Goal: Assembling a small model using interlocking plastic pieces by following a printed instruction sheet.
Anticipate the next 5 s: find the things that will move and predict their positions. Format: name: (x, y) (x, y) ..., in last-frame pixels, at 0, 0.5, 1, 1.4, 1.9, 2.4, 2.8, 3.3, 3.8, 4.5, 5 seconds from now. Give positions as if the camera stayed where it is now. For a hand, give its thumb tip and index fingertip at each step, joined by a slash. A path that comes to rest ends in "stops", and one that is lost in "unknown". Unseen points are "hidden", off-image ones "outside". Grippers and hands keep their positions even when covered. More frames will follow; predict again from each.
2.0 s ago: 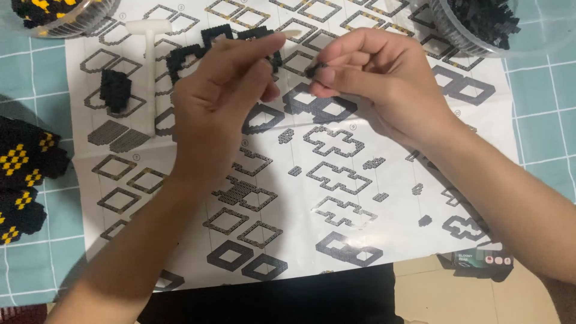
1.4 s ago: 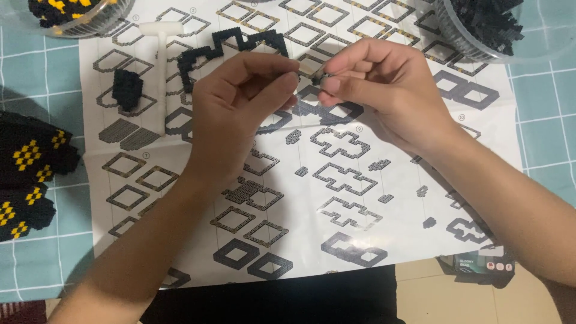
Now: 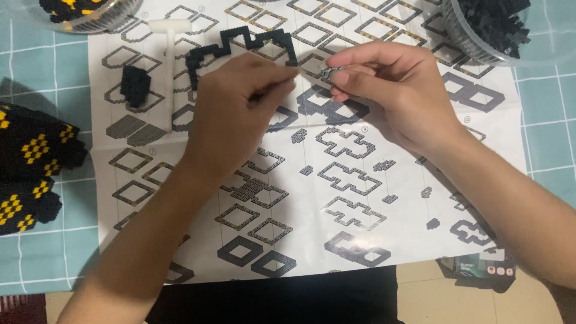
small black brick assembly: (329, 73) (325, 73) (286, 60) outside (224, 9) (228, 13) (219, 2) (200, 1) (245, 30) (304, 69) (304, 74)
left hand: (292, 83)/(298, 66) (304, 94)/(300, 56) (286, 73)/(289, 39) (213, 9)/outside (219, 21)/outside (224, 26)/(226, 2) (219, 16)/outside outside (210, 14)/outside (298, 76)/(296, 59) (296, 72)/(296, 59)
right hand: (338, 81)/(332, 65) (331, 85)/(335, 62) (298, 73)/(304, 40) outside outside outside outside outside (296, 20)/outside (315, 76)/(313, 40) (309, 81)/(306, 71)

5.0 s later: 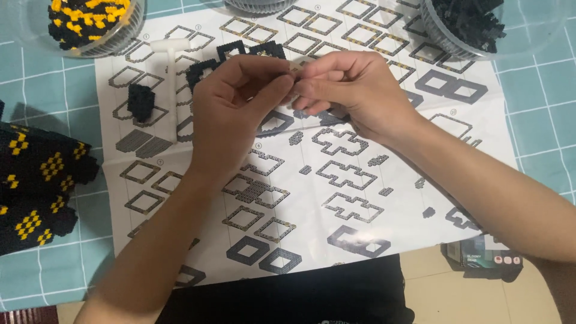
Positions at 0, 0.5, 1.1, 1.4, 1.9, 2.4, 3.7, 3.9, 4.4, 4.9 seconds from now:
left hand: (289, 82)/(288, 70) (274, 77)/(282, 54) (280, 81)/(278, 67) (278, 85)/(276, 72) (278, 86)/(269, 69) (278, 85)/(271, 65) (277, 87)/(270, 63) stops
right hand: (302, 88)/(298, 79) (305, 89)/(296, 68) (301, 84)/(302, 68) (304, 86)/(303, 67) (303, 86)/(304, 67) (305, 87)/(306, 66) (301, 90)/(299, 64) (299, 91)/(297, 65) (299, 96)/(294, 65) (297, 93)/(293, 65)

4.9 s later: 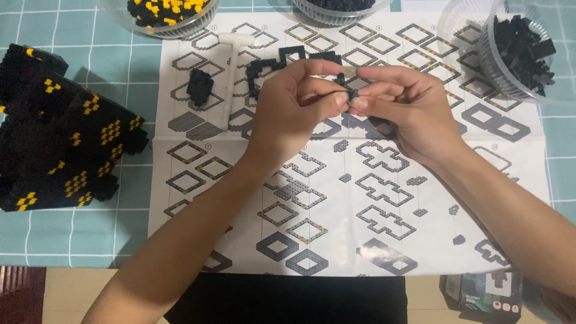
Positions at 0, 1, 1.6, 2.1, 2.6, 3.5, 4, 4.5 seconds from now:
small white plastic mallet: (231, 76) (231, 76) (231, 76) (231, 76) (231, 76) (231, 76) (233, 45) (345, 79)
small black brick assembly: (352, 95) (351, 95) (350, 96) (348, 95) (348, 94) (366, 93) (364, 92) (365, 87)
left hand: (343, 96)/(340, 73) (343, 98)/(347, 88) (343, 97)/(344, 87) (339, 96)/(346, 89) (335, 94)/(342, 98) (213, 39)/(214, 42) (224, 48)/(229, 33) (329, 100)/(337, 85)
right hand: (357, 103)/(357, 76) (355, 106)/(355, 77) (355, 105)/(354, 77) (351, 103)/(349, 77) (351, 104)/(348, 78) (360, 99)/(356, 82) (374, 98)/(368, 77) (372, 90)/(373, 66)

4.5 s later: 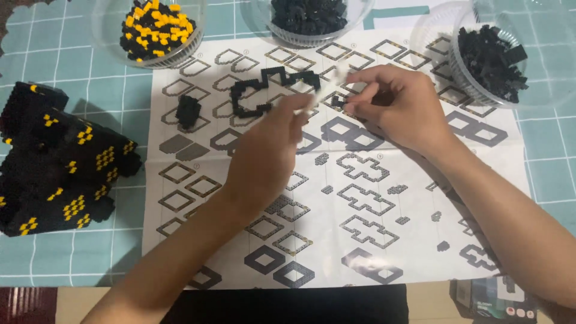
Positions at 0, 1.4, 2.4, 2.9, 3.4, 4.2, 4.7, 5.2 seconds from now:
small white plastic mallet: (317, 97) (203, 125) (194, 134) stops
small black brick assembly: (339, 103) (353, 87) (337, 90) (337, 92) (347, 84) (360, 60) (354, 67) (350, 73)
tiny black brick: hidden hidden hidden hidden hidden hidden outside (329, 64)
left hand: (301, 118)/(308, 104) (193, 139)/(198, 123) (327, 97)/(325, 67) (324, 98)/(323, 71) (337, 83)/(341, 63) outside outside (327, 73)/(326, 51)
right hand: (346, 105)/(345, 83) (369, 91)/(345, 88) (355, 90)/(341, 87) (360, 86)/(340, 89) (362, 80)/(352, 78) (374, 63)/(361, 54) (370, 71)/(354, 62) (360, 75)/(349, 64)

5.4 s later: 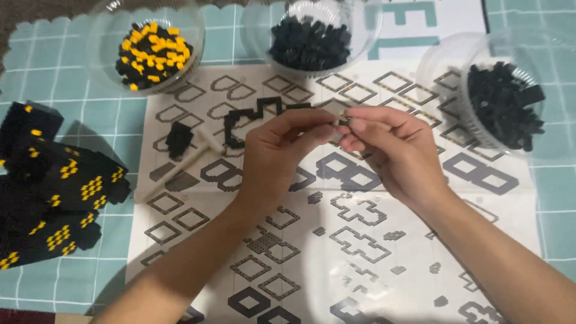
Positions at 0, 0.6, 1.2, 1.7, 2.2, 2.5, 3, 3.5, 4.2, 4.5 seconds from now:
small black brick assembly: (344, 121) (333, 129) (329, 131) (328, 132) (327, 131) (326, 132) (327, 135) (331, 127) (336, 127) (337, 128)
left hand: (330, 133)/(330, 113) (323, 132)/(323, 118) (319, 129)/(323, 118) (320, 128)/(326, 120) (315, 128)/(323, 120) (316, 128)/(321, 122) (319, 130)/(322, 123) (318, 129)/(325, 122) (181, 182)/(167, 157) (172, 178)/(179, 152)
right hand: (357, 123)/(347, 109) (350, 137)/(343, 120) (348, 139)/(343, 125) (346, 138)/(344, 125) (347, 138)/(346, 125) (345, 141)/(344, 126) (345, 142)/(343, 130) (346, 134)/(341, 125) (351, 126)/(342, 117) (348, 127)/(345, 114)

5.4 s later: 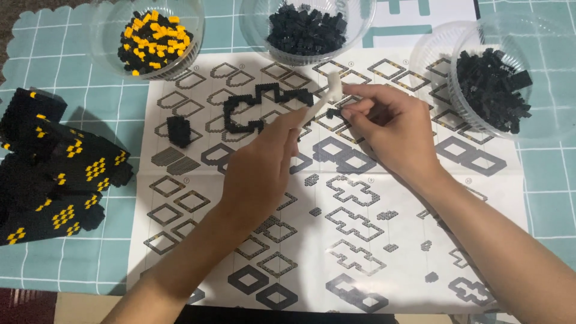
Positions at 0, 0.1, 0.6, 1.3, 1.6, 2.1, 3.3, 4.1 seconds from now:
small white plastic mallet: (312, 112) (313, 118) (316, 114) (317, 116) (314, 113) (319, 122) (313, 129) (327, 143)
small black brick assembly: (334, 113) (335, 114) (335, 115) (344, 115) (344, 117) (344, 117) (341, 123) (343, 118)
left hand: (295, 136)/(303, 112) (293, 138)/(304, 115) (297, 138)/(303, 114) (296, 137)/(304, 112) (293, 136)/(300, 115) (300, 143)/(308, 120) (291, 154)/(300, 128) (309, 162)/(318, 139)
right hand: (346, 111)/(344, 93) (346, 112)/(343, 93) (348, 108)/(345, 91) (355, 121)/(347, 82) (334, 130)/(347, 73) (340, 132)/(346, 71) (335, 139)/(333, 93) (349, 141)/(333, 90)

